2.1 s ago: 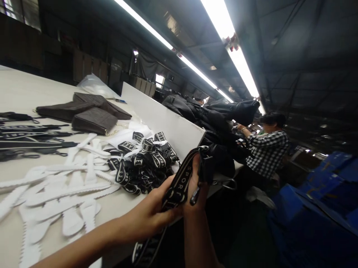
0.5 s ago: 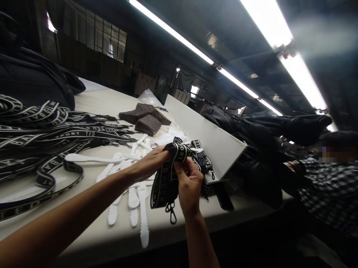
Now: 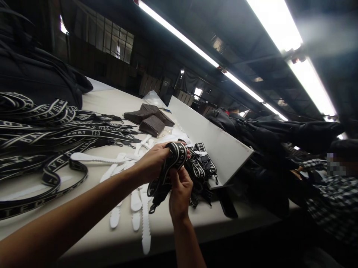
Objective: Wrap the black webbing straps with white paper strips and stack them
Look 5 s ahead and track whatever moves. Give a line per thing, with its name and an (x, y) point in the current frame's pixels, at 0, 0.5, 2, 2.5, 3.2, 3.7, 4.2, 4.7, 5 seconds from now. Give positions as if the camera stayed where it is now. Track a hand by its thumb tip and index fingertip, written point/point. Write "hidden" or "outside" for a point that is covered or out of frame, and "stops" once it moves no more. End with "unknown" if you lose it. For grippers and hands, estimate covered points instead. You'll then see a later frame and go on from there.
black lettered webbing strap: (169, 164) (169, 160) (140, 165) hidden hidden (225, 200) (201, 179) (189, 167) (178, 168)
left hand: (183, 148)/(185, 144) (173, 148)/(177, 147) (145, 162)/(147, 164) unknown
right hand: (172, 168)/(171, 167) (170, 159)/(168, 157) (155, 151)/(156, 145) unknown

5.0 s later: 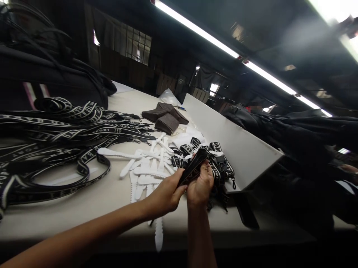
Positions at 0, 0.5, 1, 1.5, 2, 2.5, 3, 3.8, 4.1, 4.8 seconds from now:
black lettered webbing strap: (191, 168) (149, 142) (119, 134) (112, 127) (121, 134) (121, 135) (124, 139) (116, 137) (117, 137) (96, 125)
white serrated paper strip: hidden hidden hidden (150, 154) (147, 155) (150, 152) (149, 144) (133, 145) (130, 142) (120, 141)
left hand: (186, 186)/(191, 178) (150, 145)/(149, 144) (122, 133)/(119, 132) (114, 126)/(115, 127) (124, 132)/(126, 134) (125, 133)/(126, 134) (131, 140)/(131, 139) (125, 135)/(125, 134) (126, 135)/(125, 134) (108, 124)/(105, 122)
right hand: (206, 159)/(202, 160) (179, 153)/(181, 154) (124, 176)/(125, 176) (156, 155)/(154, 160) (153, 158)/(154, 158) (154, 153)/(155, 157) (154, 142)/(156, 144) (161, 145)/(161, 141) (120, 161)/(131, 143) (150, 145)/(149, 140)

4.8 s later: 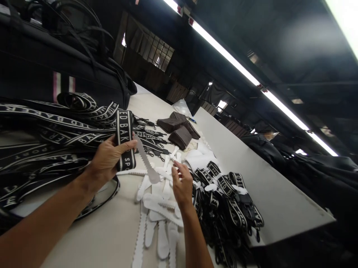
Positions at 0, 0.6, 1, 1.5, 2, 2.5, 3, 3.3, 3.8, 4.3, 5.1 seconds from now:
black lettered webbing strap: (125, 140) (166, 148) (172, 182) (162, 170) (165, 176) (173, 175) (166, 181) (166, 177) (163, 172) (166, 179) (164, 196)
white serrated paper strip: (145, 161) (186, 171) (179, 184) (177, 173) (184, 179) (179, 182) (174, 182) (169, 164) (166, 176) (171, 170) (170, 175)
left hand: (140, 142)/(134, 136) (175, 152)/(170, 153) (178, 181)/(173, 185) (172, 166)/(169, 172) (174, 169)/(173, 174) (176, 178)/(172, 183) (175, 178)/(173, 180) (174, 175)/(174, 174) (167, 172)/(167, 171) (171, 178)/(168, 183) (168, 178)/(170, 179)
right hand: (173, 169)/(172, 161) (185, 171)/(182, 175) (174, 179)/(172, 178) (186, 170)/(178, 168) (177, 179)/(180, 173) (181, 172)/(180, 178) (174, 176)/(172, 173) (174, 173)/(175, 173) (169, 176)/(166, 172) (176, 175)/(174, 175) (171, 177)/(171, 176)

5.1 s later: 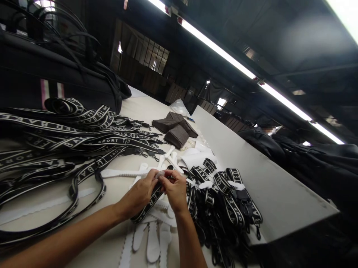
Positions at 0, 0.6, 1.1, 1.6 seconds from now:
black lettered webbing strap: (153, 197) (139, 203) (143, 201) (147, 197)
white serrated paper strip: (159, 175) (151, 177) (157, 178) (153, 179)
left hand: (157, 178)/(160, 179) (152, 175)/(152, 181) (158, 176)/(157, 173) (153, 173)/(151, 177)
right hand: (160, 177)/(161, 175) (151, 178)/(153, 180) (157, 177)/(156, 178) (155, 172)/(151, 182)

